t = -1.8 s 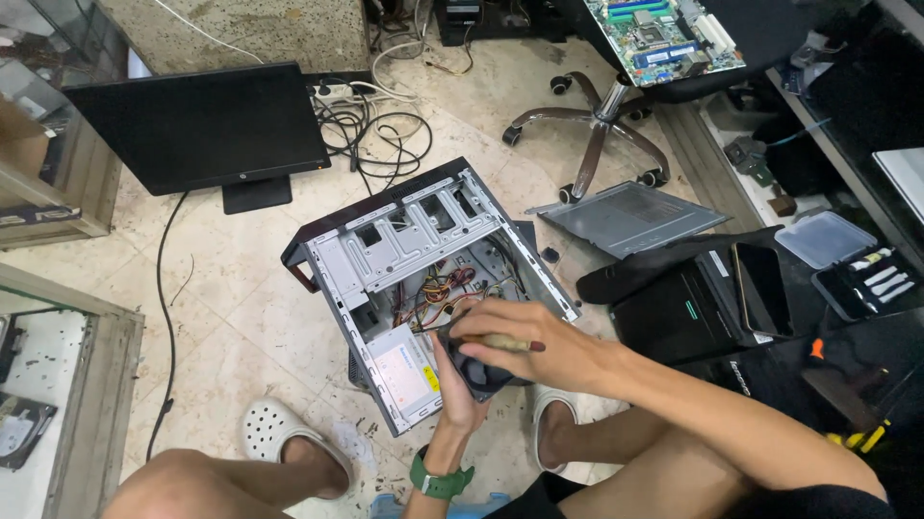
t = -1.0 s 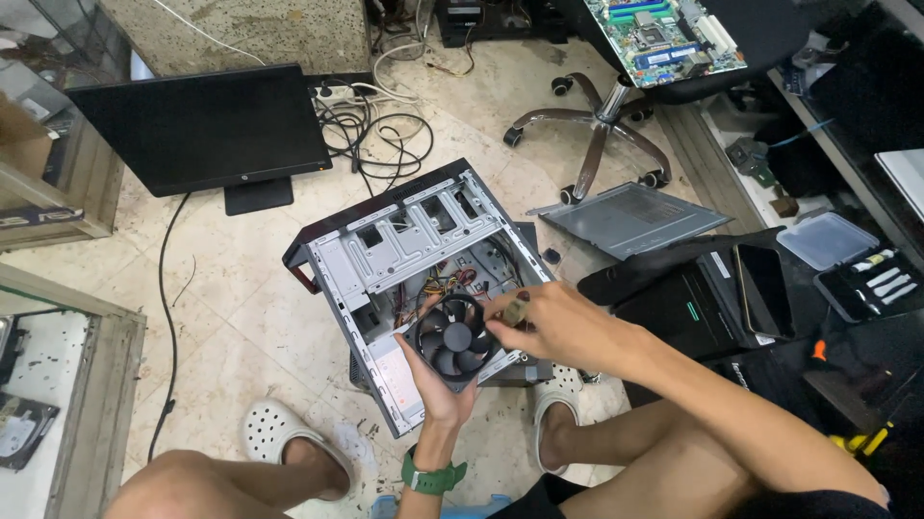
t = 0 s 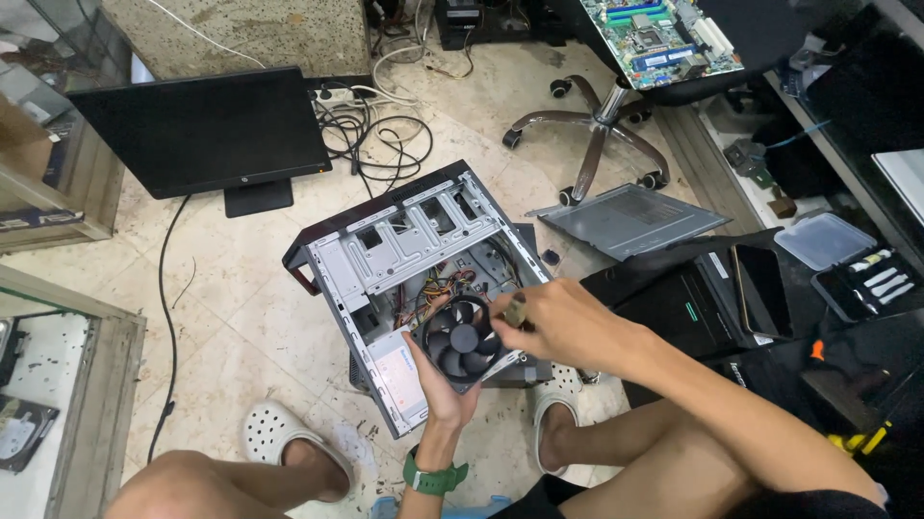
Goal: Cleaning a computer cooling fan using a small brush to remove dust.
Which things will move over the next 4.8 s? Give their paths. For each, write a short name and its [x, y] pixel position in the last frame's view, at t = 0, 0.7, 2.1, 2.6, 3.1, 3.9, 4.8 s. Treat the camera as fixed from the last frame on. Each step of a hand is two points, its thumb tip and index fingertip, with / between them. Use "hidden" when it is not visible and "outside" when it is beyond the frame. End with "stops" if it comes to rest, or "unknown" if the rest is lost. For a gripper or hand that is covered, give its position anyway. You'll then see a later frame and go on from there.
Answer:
small wooden-handled brush: [513, 313] [497, 360] [522, 304] stops
right hand: [502, 328]/[499, 322] [479, 385]/[466, 375] [503, 308]/[500, 302] stops

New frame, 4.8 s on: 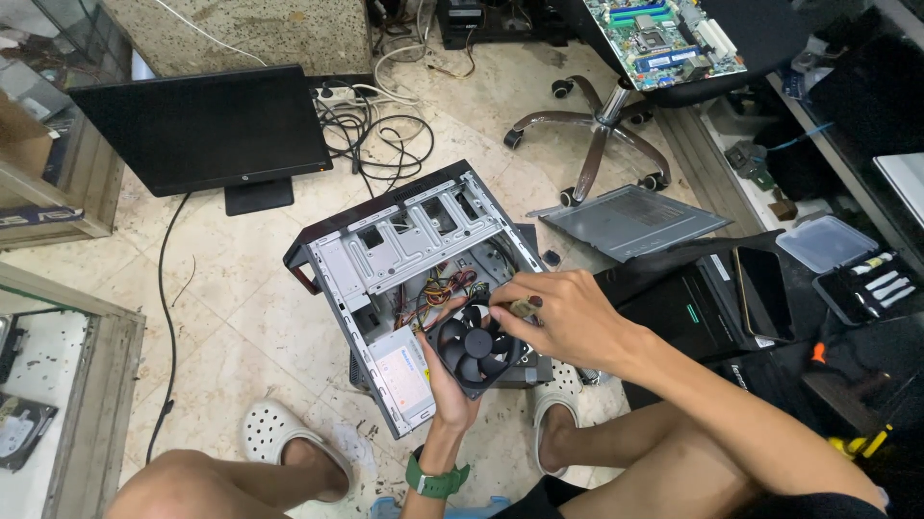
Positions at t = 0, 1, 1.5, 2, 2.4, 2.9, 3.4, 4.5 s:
black computer cooling fan: [476, 345] [475, 343] [472, 342] [478, 353] [477, 348] [477, 354] [473, 325] [415, 325]
small wooden-handled brush: [523, 308] [518, 314] [510, 323] [507, 326] [493, 349] [500, 331] [528, 296] [489, 322]
left hand: [419, 332]/[461, 302] [415, 330]/[461, 297] [415, 330]/[460, 297] [430, 332]/[472, 304] [429, 332]/[474, 303] [429, 331]/[472, 300] [401, 316]/[446, 278] [393, 275]/[419, 335]
right hand: [502, 312]/[500, 306] [496, 316]/[497, 310] [494, 326]/[488, 313] [484, 332]/[476, 323] [471, 366]/[457, 354] [478, 337]/[468, 325] [497, 294]/[487, 289] [463, 315]/[471, 292]

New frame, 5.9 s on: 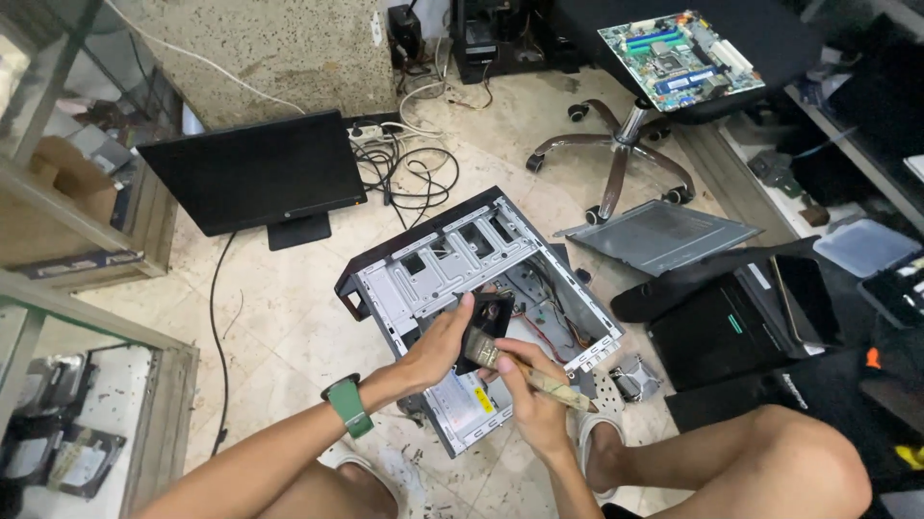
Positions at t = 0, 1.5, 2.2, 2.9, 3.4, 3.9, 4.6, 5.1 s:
black computer cooling fan: [485, 329] [449, 336] [468, 349] [459, 328] [458, 328] [467, 335] [465, 338] [456, 331]
small wooden-handled brush: [528, 375] [530, 357] [521, 372] [501, 385] [501, 381] [507, 374] [501, 384] [514, 372]
left hand: [469, 297]/[500, 299] [428, 298]/[471, 292] [457, 316]/[477, 360] [429, 292]/[476, 293] [427, 292]/[474, 291] [446, 300]/[486, 293] [442, 304]/[479, 318] [429, 292]/[475, 292]
right hand: [501, 364]/[495, 345] [507, 347]/[504, 333] [495, 366]/[498, 342] [476, 384]/[472, 365] [475, 383]/[472, 362] [484, 375]/[482, 355] [470, 382]/[472, 360] [493, 367]/[486, 358]

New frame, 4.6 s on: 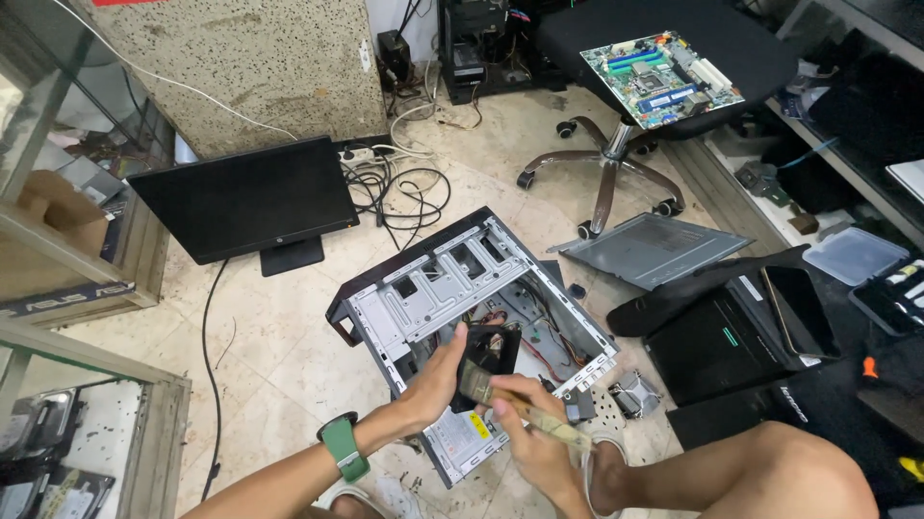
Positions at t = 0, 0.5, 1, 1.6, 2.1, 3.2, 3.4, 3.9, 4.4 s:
black computer cooling fan: [485, 362] [476, 355] [484, 370] [488, 371] [468, 347] [474, 345] [462, 342] [487, 372] [456, 344]
small wooden-handled brush: [523, 408] [535, 395] [552, 389] [543, 389] [532, 397] [519, 414] [535, 394] [535, 415] [548, 389]
left hand: [460, 329]/[499, 341] [448, 317]/[494, 315] [477, 344]/[464, 392] [476, 338]/[487, 384] [442, 318]/[478, 303] [444, 319]/[482, 303] [429, 311]/[474, 305] [493, 353]/[490, 389] [417, 305]/[461, 292]
right hand: [491, 406]/[492, 384] [514, 390]/[507, 381] [521, 383]/[523, 363] [517, 386]/[519, 363] [506, 388]/[501, 371] [493, 414]/[481, 411] [510, 387]/[501, 382] [504, 413]/[496, 399] [529, 394]/[527, 363]

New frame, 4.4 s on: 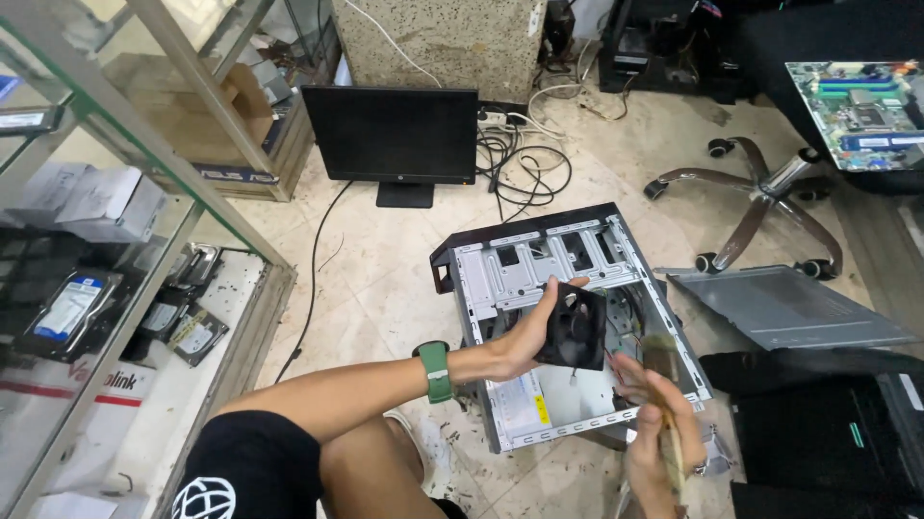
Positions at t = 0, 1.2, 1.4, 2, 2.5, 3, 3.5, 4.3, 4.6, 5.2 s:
black computer cooling fan: [573, 327] [591, 348] [580, 338] [582, 354] [586, 356] [579, 342] [580, 339] [573, 335] [588, 345] [581, 340]
small wooden-handled brush: [666, 407] [672, 403] [667, 413] [645, 405] [644, 403] [641, 406] [640, 404] [632, 403] [620, 410] [619, 413]
left hand: [551, 277]/[590, 279] [592, 305]/[624, 308] [580, 297]/[608, 297] [601, 339]/[620, 326] [608, 342]/[622, 334] [593, 320]/[587, 332] [592, 315]/[581, 327] [580, 311]/[574, 328] [598, 324]/[595, 341] [595, 317]/[585, 343]
right hand: [643, 404]/[647, 372] [686, 386]/[682, 358] [666, 396]/[656, 373] [625, 385]/[635, 368] [625, 385]/[639, 366] [622, 383]/[629, 366] [617, 384]/[628, 365] [618, 384]/[613, 374] [597, 397]/[596, 381] [582, 401]/[591, 377]

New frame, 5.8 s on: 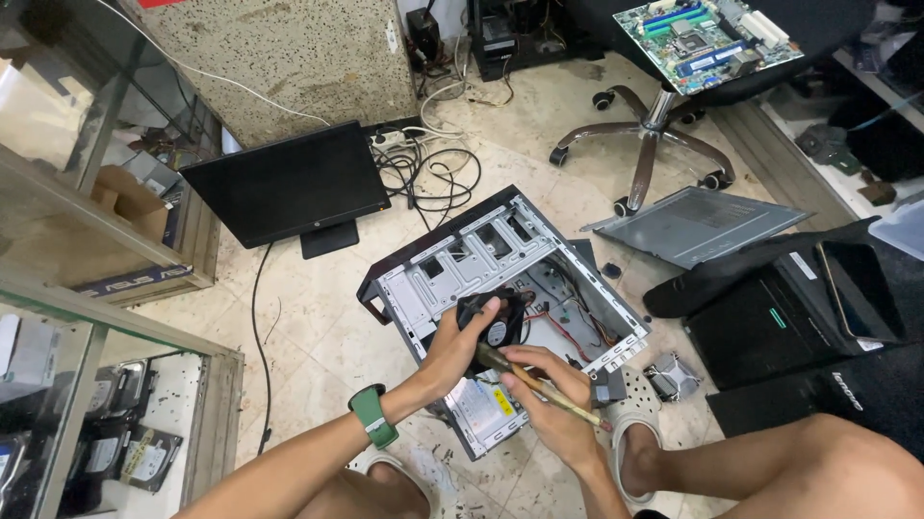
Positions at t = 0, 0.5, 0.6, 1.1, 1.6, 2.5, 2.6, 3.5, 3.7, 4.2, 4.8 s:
left hand: [493, 304]/[498, 327] [496, 305]/[496, 332] [495, 305]/[493, 333] [498, 309]/[502, 330] [495, 307]/[504, 308] [497, 307]/[493, 326] [495, 307]/[496, 323] stops

